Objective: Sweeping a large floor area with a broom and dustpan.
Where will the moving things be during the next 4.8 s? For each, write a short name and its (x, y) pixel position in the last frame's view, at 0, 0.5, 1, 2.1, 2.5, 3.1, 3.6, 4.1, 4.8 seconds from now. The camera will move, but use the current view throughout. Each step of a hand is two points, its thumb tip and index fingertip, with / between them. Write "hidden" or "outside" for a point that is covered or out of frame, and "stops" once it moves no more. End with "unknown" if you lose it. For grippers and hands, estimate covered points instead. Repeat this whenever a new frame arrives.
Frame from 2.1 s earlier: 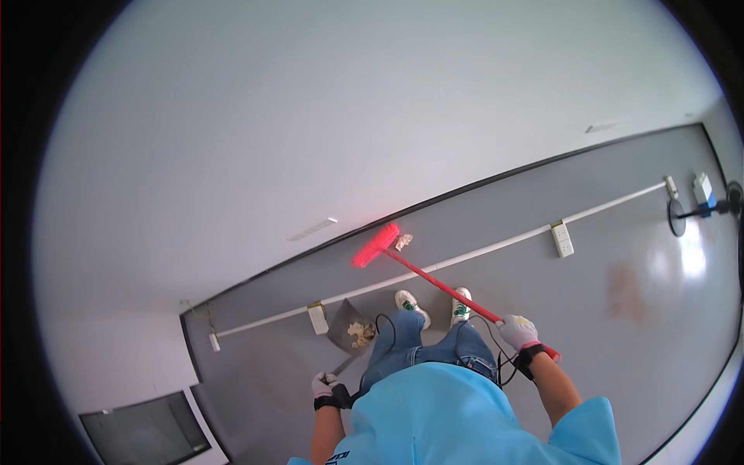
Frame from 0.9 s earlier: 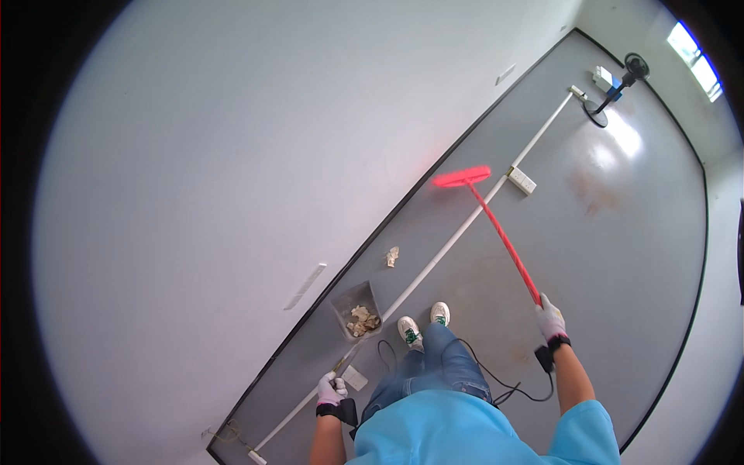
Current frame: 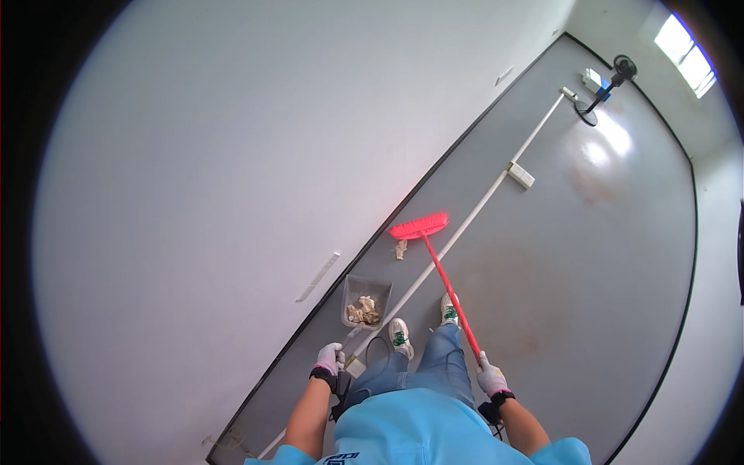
red broom: (445, 280) (450, 268) (446, 281) (443, 273) (424, 336) (420, 322) (428, 289) (395, 334) (392, 310)
grey long-handled dustpan: (365, 303) (358, 299) (355, 298) (357, 297) (362, 300) (346, 305) (341, 309) (334, 312) (320, 313)
left hand: (339, 343)/(339, 346) (337, 330)/(339, 333) (340, 318)/(341, 321) (342, 316)/(343, 327) (341, 314)/(344, 319) (329, 325)/(333, 330) (321, 338)/(324, 341) (311, 333)/(316, 339) (302, 335)/(304, 340)
right hand: (480, 366)/(484, 349) (482, 355)/(489, 337) (484, 383)/(490, 365) (495, 371)/(498, 352) (525, 449)/(524, 429) (503, 438)/(503, 412) (505, 414)/(510, 386) (494, 442)/(496, 415) (479, 422)/(482, 395)

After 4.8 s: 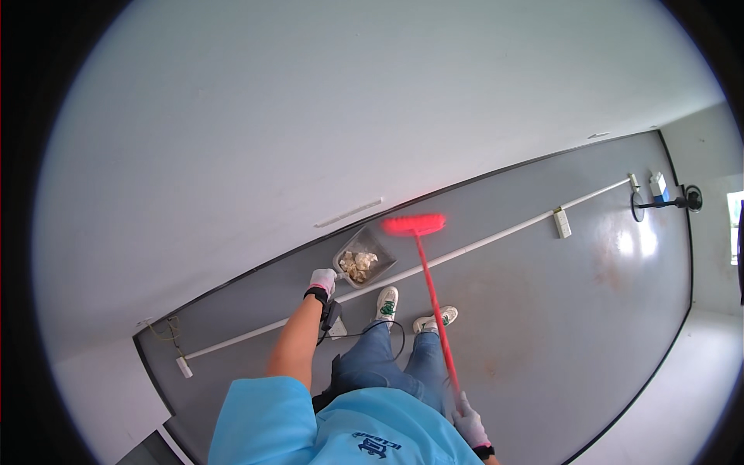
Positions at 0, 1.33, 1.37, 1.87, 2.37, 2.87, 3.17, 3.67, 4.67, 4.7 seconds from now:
red broom: (432, 293) (448, 331) (452, 328) (389, 344) (360, 337) (335, 324) (299, 355) (337, 351) (287, 363) (276, 355)
grey long-handled dustpan: (363, 258) (359, 272) (361, 273) (341, 285) (318, 284) (292, 288) (292, 289) (286, 285) (283, 284) (274, 276)
left hand: (335, 270)/(335, 276) (319, 276)/(320, 281) (318, 278)/(319, 283) (303, 276)/(303, 281) (288, 282)/(287, 289) (269, 289)/(269, 296) (274, 287)/(272, 292) (261, 287)/(260, 289) stops
right hand: (458, 411)/(466, 392) (448, 447)/(460, 427) (450, 440)/(462, 421) (378, 449)/(390, 434) (322, 435)/(341, 425) (309, 423)/(323, 412) outside/(294, 460) (287, 433)/(307, 426) (243, 442)/(258, 437) (239, 444)/(255, 439)

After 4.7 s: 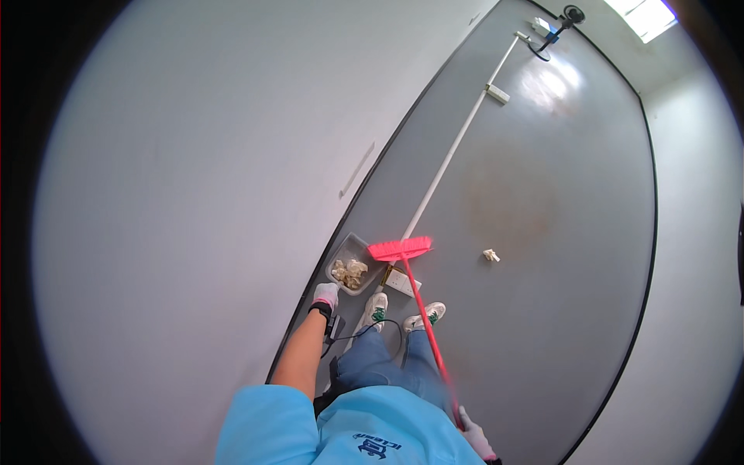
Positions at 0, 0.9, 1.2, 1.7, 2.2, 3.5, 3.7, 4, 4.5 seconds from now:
red broom: (423, 313) (402, 316) (430, 288) (402, 308) (420, 267) (411, 362) (410, 354) (425, 323) (395, 370)
grey long-handled dustpan: (353, 265) (351, 276) (355, 276) (347, 280) (350, 280) (358, 302) (341, 304) (345, 307) (342, 314)
left hand: (345, 286)/(345, 290) (336, 293)/(338, 299) (334, 305)/(336, 311) (335, 296)/(336, 307) (331, 309)/(333, 315) (328, 303)/(326, 307) (322, 312)/(323, 316) (319, 319)/(320, 323) (315, 321)/(315, 325)
right hand: (463, 425)/(469, 405) (465, 431)/(470, 413) (479, 401)/(484, 378) (465, 410)/(467, 391) (463, 374)/(467, 353) (438, 461)/(446, 443) (441, 460)/(450, 440) (437, 415)/(446, 395) outside/(443, 456)

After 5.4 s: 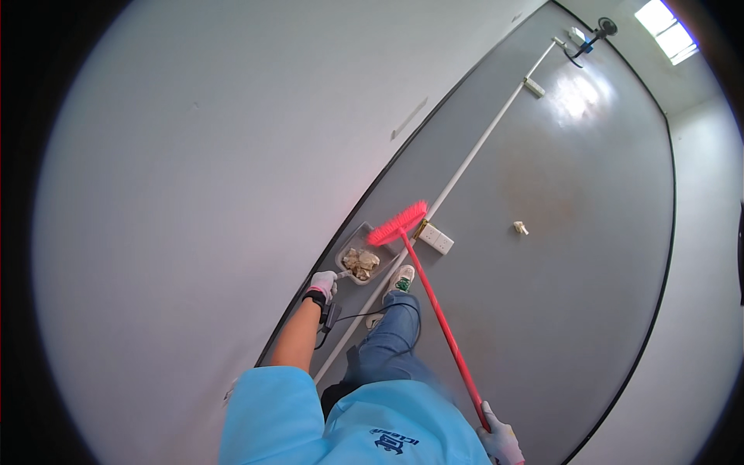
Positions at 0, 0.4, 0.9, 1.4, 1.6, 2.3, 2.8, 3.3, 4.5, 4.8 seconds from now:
red broom: (431, 295) (475, 254) (545, 222) (601, 207) (608, 206) (587, 222) (599, 222) (580, 209) (433, 182) (470, 135)
grey long-handled dustpan: (365, 257) (363, 258) (418, 202) (490, 192) (492, 204) (487, 212) (461, 323) (467, 350) stops
left hand: (336, 272)/(336, 277) (329, 276)/(329, 282) (385, 236)/(383, 236) (479, 249)/(482, 255) (494, 266)/(495, 275) (538, 305)/(538, 309) (528, 378)/(527, 381) (506, 395)/(509, 394) (594, 228)/(592, 236) (602, 212)/(598, 222)
right hand: (486, 429)/(490, 408) (523, 375)/(527, 351) (578, 345)/(581, 327) (641, 294)/(636, 282) (649, 286)/(644, 276) (630, 292)/(626, 290) (628, 273)/(629, 275) (641, 250)/(642, 253) (465, 99)/(449, 108) (492, 52)/(479, 62)

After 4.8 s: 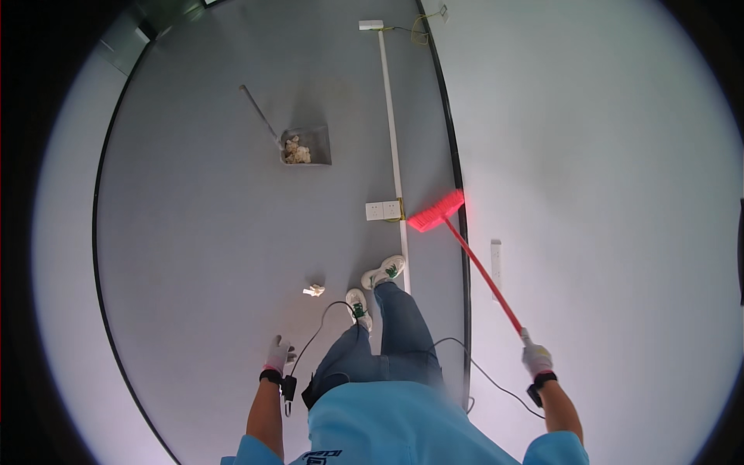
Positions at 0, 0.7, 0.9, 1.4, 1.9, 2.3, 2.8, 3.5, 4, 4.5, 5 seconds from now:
red broom: (475, 262) (472, 300) (494, 316) (478, 318) (488, 349) (458, 374) (473, 332) (427, 381) (418, 391) (432, 378) (435, 381)
left hand: (286, 340)/(279, 332) (284, 385)/(275, 376) (303, 385)/(294, 376) (320, 406)/(313, 397) (321, 389)/(314, 379) (311, 391)/(306, 379) (284, 341)/(282, 329) (274, 331)/(273, 321) (271, 352)/(271, 342) (272, 382)/(270, 372) (265, 387)/(263, 376)
right hand: (527, 348)/(527, 327) (511, 372)/(511, 352) (537, 385)/(537, 367) (495, 380)/(497, 366) (501, 412)/(501, 399) (468, 430)/(465, 417) (468, 399)/(470, 386) (425, 456)/(422, 443) (412, 447)/(413, 434) (415, 430)/(419, 419) (425, 434)/(429, 421)

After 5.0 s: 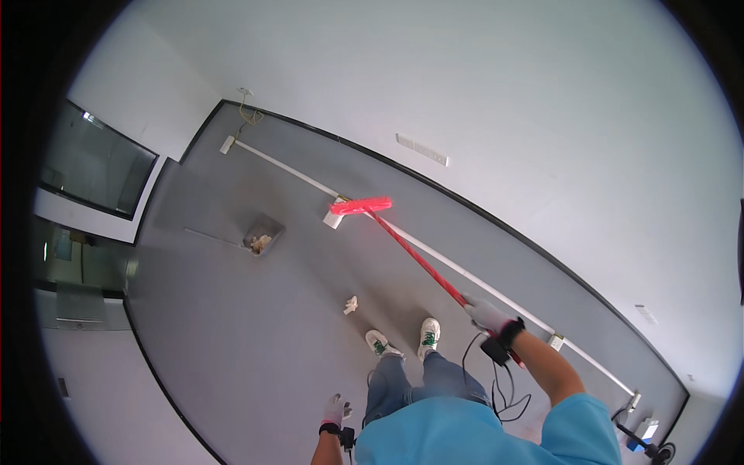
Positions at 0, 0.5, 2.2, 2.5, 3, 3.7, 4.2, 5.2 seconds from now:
red broom: (413, 253) (405, 272) (450, 260) (459, 255) (441, 250) (458, 259) (477, 282) (464, 300)
left hand: (341, 398)/(338, 393) (330, 403)/(327, 399) (325, 401)/(321, 395) (327, 400)/(323, 393) (327, 401)/(324, 395) (326, 402)/(322, 397) (328, 394)/(326, 388) (332, 395)/(330, 389)
right hand: (468, 306)/(465, 293) (466, 320)/(460, 310) (491, 330)/(489, 319) (483, 310)/(484, 301) (476, 304)/(475, 292) (487, 321)/(488, 310) (508, 360)/(508, 348) (483, 365)/(484, 354)

